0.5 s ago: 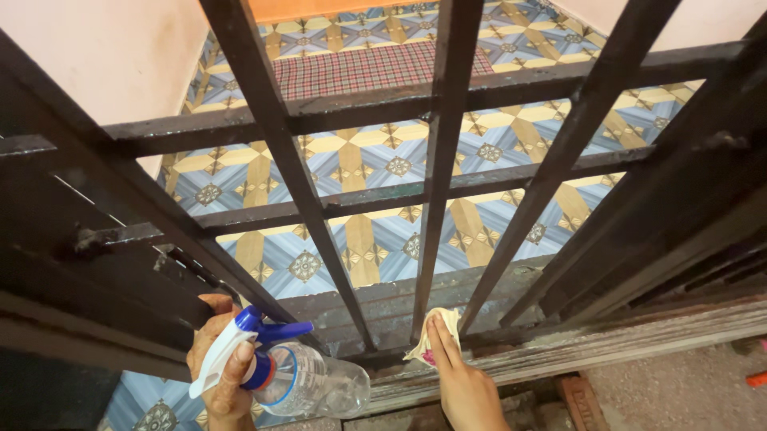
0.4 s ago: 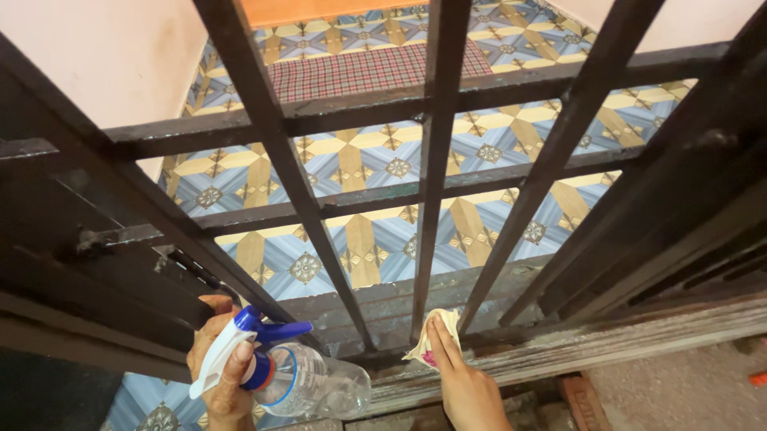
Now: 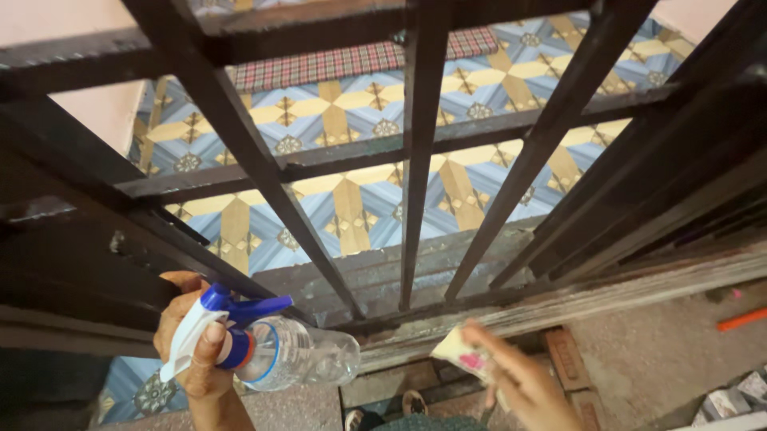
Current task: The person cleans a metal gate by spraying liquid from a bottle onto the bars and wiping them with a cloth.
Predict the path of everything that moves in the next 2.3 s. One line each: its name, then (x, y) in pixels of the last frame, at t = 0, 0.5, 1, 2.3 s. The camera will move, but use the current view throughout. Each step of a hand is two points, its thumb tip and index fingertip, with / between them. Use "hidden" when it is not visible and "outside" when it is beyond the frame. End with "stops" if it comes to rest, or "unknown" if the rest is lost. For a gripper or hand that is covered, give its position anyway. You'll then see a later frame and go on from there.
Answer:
pale yellow cloth with pink patch: (464, 351) (482, 296) (469, 274) (472, 291)
right hand: (488, 371)/(469, 330) (473, 320)/(471, 277) (467, 309)/(464, 280) (465, 327)/(464, 295)

